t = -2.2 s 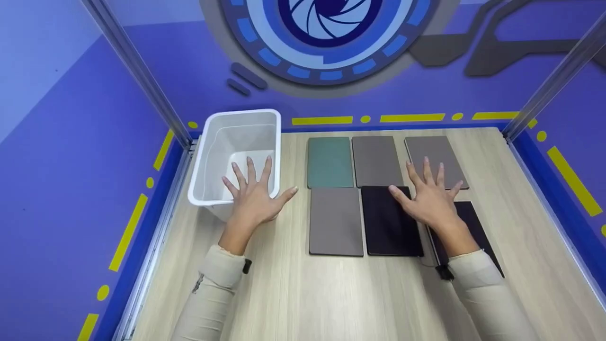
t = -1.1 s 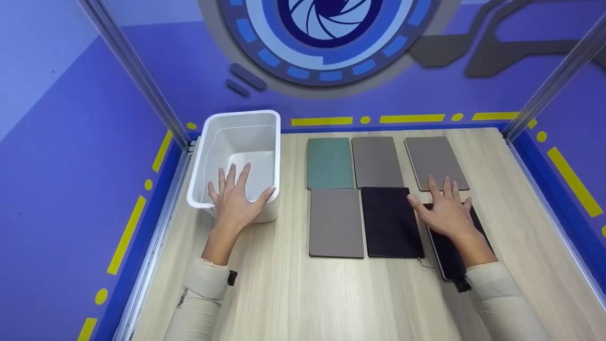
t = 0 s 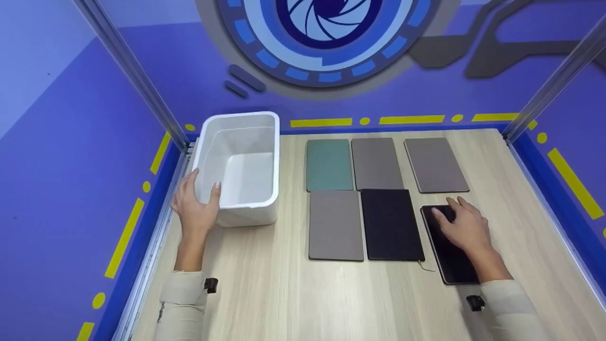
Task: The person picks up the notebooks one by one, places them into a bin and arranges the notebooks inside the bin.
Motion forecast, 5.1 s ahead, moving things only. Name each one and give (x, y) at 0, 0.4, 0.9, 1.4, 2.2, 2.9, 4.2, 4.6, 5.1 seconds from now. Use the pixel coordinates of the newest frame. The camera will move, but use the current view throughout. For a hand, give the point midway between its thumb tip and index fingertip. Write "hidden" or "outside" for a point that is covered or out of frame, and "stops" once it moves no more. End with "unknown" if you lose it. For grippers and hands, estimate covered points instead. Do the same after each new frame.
left hand: (213, 180) (206, 184) (204, 190) stops
right hand: (443, 208) (449, 218) (459, 230) (469, 236) (468, 233) (474, 233) stops

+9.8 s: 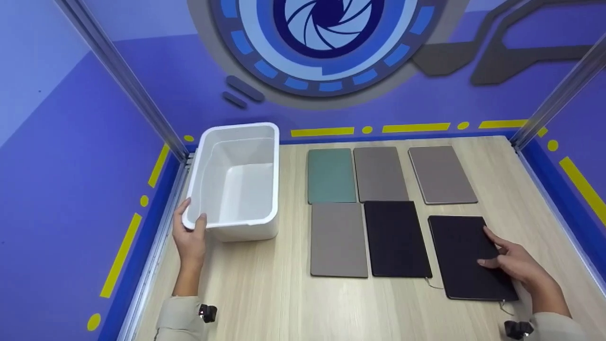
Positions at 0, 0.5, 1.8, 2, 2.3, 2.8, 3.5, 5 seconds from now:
white plastic bin: (234, 180) (252, 185) stops
left hand: (201, 210) (218, 214) stops

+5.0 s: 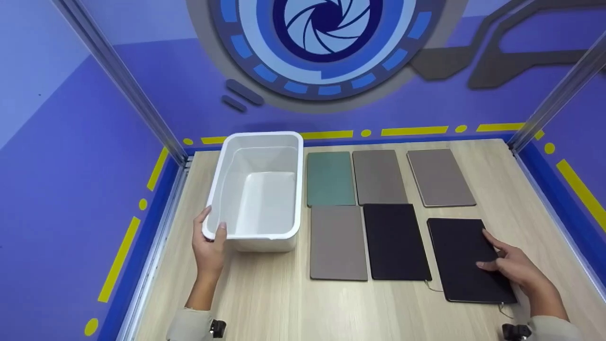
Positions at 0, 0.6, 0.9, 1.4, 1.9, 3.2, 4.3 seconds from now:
black notebook: (469, 260) (469, 259) (469, 259) (471, 254) (473, 238) (421, 214) (367, 187)
right hand: (483, 248) (485, 248) (487, 248) (487, 240) (493, 228) (445, 205) (391, 180)

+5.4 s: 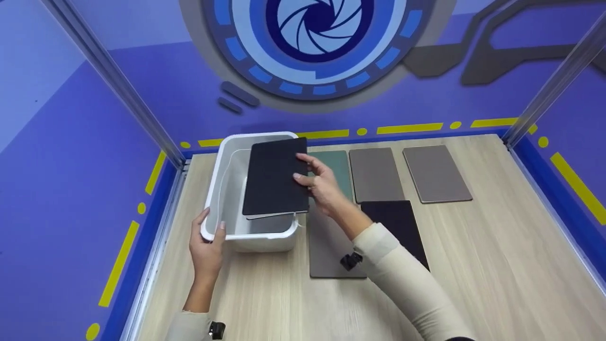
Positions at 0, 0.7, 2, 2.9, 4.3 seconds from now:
black notebook: (277, 177) (262, 201) stops
right hand: (299, 169) (274, 169) (350, 187) (415, 212) (414, 232)

